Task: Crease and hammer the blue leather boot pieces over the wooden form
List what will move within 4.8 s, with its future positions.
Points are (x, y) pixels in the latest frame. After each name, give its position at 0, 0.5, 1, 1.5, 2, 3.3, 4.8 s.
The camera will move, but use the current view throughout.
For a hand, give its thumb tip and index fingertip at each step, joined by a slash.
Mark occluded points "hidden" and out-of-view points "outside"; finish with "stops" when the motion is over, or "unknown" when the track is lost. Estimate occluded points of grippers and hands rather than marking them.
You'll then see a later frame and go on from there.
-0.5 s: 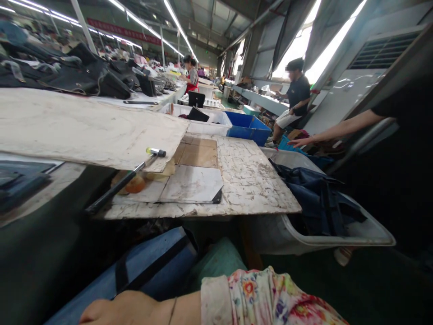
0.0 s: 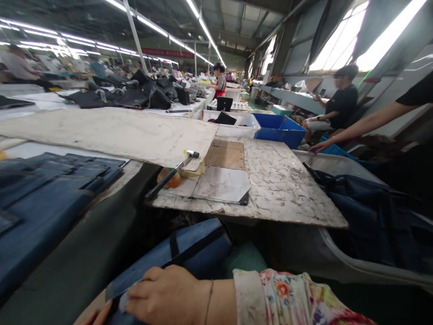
small mallet with metal shaft: (175, 171) (175, 171) (177, 166) outside outside (163, 299) outside
small gray creasing tool: (126, 302) (193, 265) (193, 265) (201, 272) (201, 272) (210, 269) (214, 274)
blue leather boot piece: (173, 262) (178, 262) (180, 266) (182, 289) (181, 282) stops
right hand: (137, 316)/(136, 311) (201, 280)/(194, 272) (204, 275)/(192, 270) (215, 282)/(200, 270) (218, 281)/(202, 269) (227, 278)/(211, 264) (228, 285)/(216, 268)

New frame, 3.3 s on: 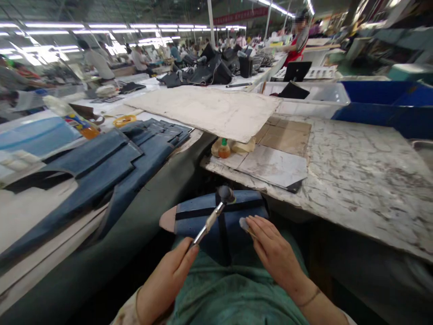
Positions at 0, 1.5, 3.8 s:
small mallet with metal shaft: (208, 224) (194, 236) (226, 138)
left hand: (199, 245)/(201, 250) (183, 262)/(183, 274) unknown

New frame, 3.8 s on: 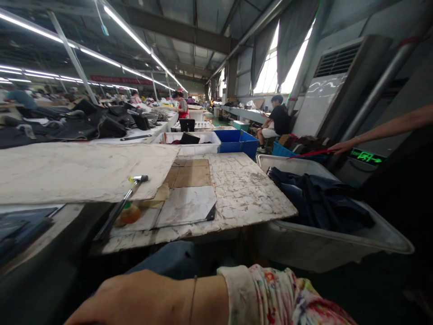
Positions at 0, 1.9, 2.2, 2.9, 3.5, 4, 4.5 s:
small gray creasing tool: hidden (171, 232) (91, 279) (168, 182) (102, 242) (165, 243) (175, 252)

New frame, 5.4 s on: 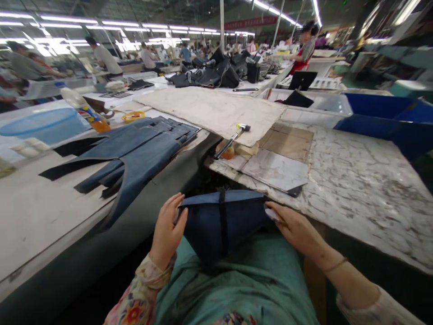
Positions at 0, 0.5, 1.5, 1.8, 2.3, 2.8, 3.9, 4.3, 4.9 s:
small gray creasing tool: (273, 214) (280, 217) (277, 199) (270, 201) (257, 203) (231, 208) (229, 209) (226, 209) (242, 205)
blue leather boot piece: (223, 221) (220, 216) (221, 211) (221, 210) (218, 209) (221, 211) stops
left hand: (186, 211)/(186, 198) (246, 220)/(254, 206) (265, 218)/(266, 205) (264, 218)/(265, 206) (245, 217)/(247, 207) (221, 220)/(225, 208) (222, 217)/(223, 212) (221, 219)/(224, 210) (223, 218)/(224, 207)
right hand: (278, 219)/(266, 205) (275, 219)/(270, 206) (280, 204)/(273, 196) (277, 213)/(272, 200) (262, 218)/(254, 206) (238, 221)/(229, 209) (233, 213)/(225, 212) (233, 214)/(225, 209) (253, 215)/(241, 205)

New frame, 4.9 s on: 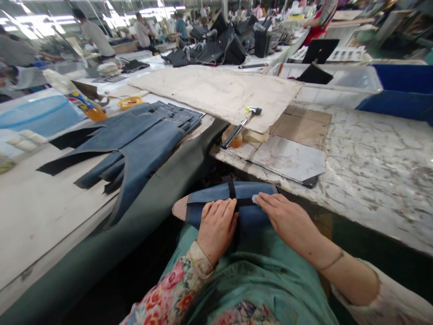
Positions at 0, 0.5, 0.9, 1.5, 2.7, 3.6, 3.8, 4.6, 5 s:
small mallet with metal shaft: (242, 125) (242, 125) (242, 125) (242, 125) (242, 125) (242, 125) (242, 125) (240, 121) (215, 207)
small gray creasing tool: (256, 200) (252, 206) (240, 208) (217, 206) (235, 203) (217, 207) (240, 205) (251, 207) (257, 220)
left hand: (236, 215)/(237, 203) (236, 218)/(239, 207) (225, 216)/(229, 207) (210, 218)/(214, 207) (196, 219)/(200, 206) (195, 219)/(199, 209) (202, 206)/(203, 204) (242, 133)/(239, 140) (204, 235)/(202, 241)
right hand: (269, 212)/(256, 200) (263, 213)/(251, 205) (248, 214)/(237, 207) (224, 212)/(214, 208) (245, 211)/(232, 207) (222, 211)/(217, 214) (251, 212)/(240, 208) (259, 216)/(249, 207) (267, 228)/(259, 213)

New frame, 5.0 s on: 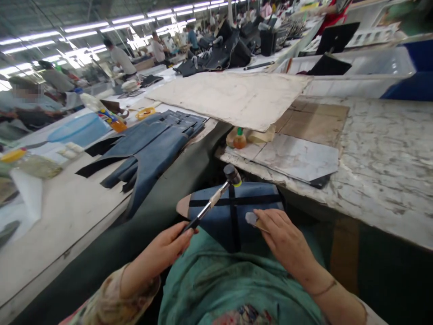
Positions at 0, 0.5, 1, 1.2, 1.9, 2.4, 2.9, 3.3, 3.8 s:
small mallet with metal shaft: (210, 204) (211, 212) (243, 217) (247, 213) (252, 211) (207, 222) (189, 235) (192, 214) (241, 117)
small gray creasing tool: (252, 218) (257, 223) (260, 232) (261, 230) (261, 232) (261, 229) (257, 231) (250, 235) (244, 239)
blue leather boot piece: (233, 212) (234, 211) (234, 211) (234, 208) (234, 210) (233, 213) (227, 217) (219, 218) (231, 211)
left hand: (195, 228)/(197, 235) (191, 245)/(196, 244) (223, 240)/(222, 246) (226, 236)/(225, 241) (232, 228)/(228, 238) (189, 253)/(192, 260) (170, 269)/(177, 272) (182, 244)/(186, 239) (232, 138)/(233, 131)
right hand: (262, 227)/(254, 211) (267, 230)/(259, 216) (273, 236)/(261, 220) (273, 236)/(262, 219) (273, 236)/(262, 220) (269, 237)/(262, 220) (265, 239)/(258, 223) (261, 241)/(250, 227) (263, 243)/(246, 230)

